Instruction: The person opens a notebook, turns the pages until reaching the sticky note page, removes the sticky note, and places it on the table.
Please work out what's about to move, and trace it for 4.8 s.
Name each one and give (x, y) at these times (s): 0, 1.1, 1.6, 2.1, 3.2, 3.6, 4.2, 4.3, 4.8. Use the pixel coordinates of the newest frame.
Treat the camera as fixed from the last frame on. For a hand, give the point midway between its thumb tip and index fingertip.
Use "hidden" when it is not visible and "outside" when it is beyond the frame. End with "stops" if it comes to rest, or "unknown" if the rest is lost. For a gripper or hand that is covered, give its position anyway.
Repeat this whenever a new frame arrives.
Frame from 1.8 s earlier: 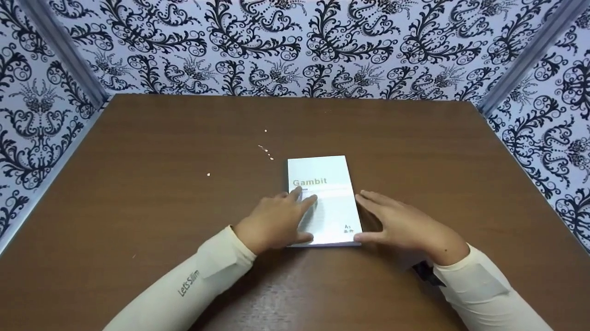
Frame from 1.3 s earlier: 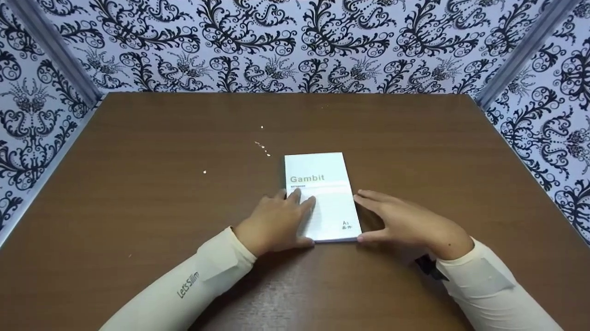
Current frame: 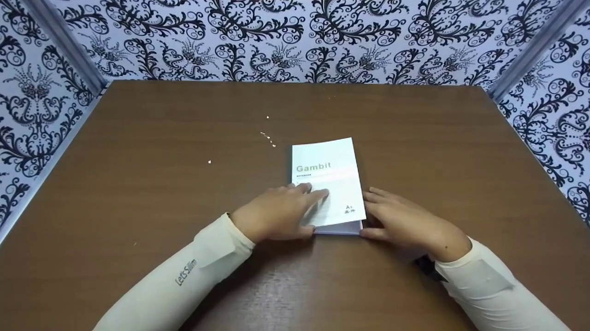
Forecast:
white Gambit notebook: (326, 185) (326, 184) (324, 184) (322, 188) (317, 188) (311, 187) (296, 186) (294, 186) (290, 187)
left hand: (322, 213) (322, 213) (334, 201) (341, 191) (300, 175) (285, 174) (271, 180) (271, 183) (280, 195)

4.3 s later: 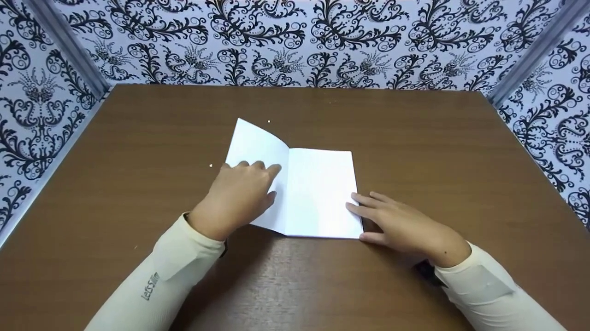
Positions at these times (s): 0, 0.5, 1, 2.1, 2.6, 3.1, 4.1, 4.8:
left hand: (273, 187) (281, 199) (292, 220) (302, 220) (307, 221) (309, 220) (307, 220) (320, 199)

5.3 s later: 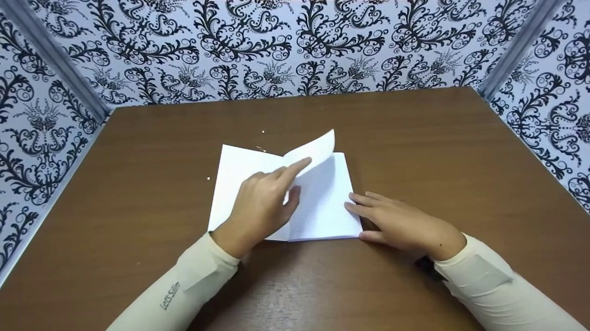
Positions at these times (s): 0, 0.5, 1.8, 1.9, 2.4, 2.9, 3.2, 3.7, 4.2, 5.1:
left hand: (304, 176) (269, 181) (232, 201) (230, 204) (232, 212) (233, 214) (236, 216) (255, 212) (284, 215) (309, 225)

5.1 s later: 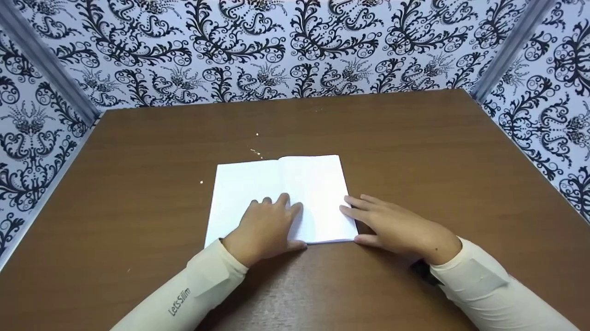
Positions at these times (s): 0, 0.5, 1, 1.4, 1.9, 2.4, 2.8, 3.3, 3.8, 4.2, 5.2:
left hand: (304, 229) (303, 228) (302, 227) (301, 227) (301, 226) (298, 225) (300, 222) (303, 213) (294, 199) (285, 186) (261, 179)

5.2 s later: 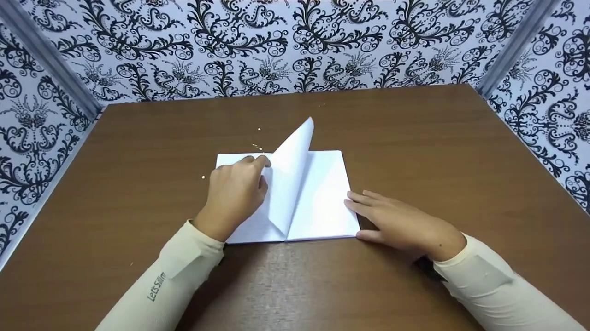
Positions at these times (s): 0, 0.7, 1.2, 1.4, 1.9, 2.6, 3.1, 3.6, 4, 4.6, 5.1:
left hand: (262, 174) (248, 193) (243, 199) (244, 200) (241, 202) (289, 202) (289, 210) (290, 213) (292, 213) (293, 218) (296, 223)

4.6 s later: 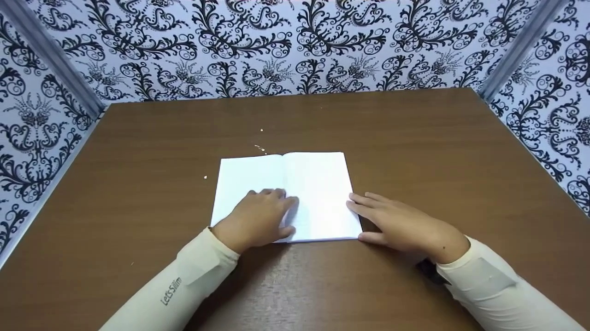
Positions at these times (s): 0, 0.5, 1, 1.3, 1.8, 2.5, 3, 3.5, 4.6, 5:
left hand: (295, 219) (299, 224) (300, 227) (300, 225) (301, 225) (301, 224) (301, 224) (303, 223) (315, 213) (323, 205)

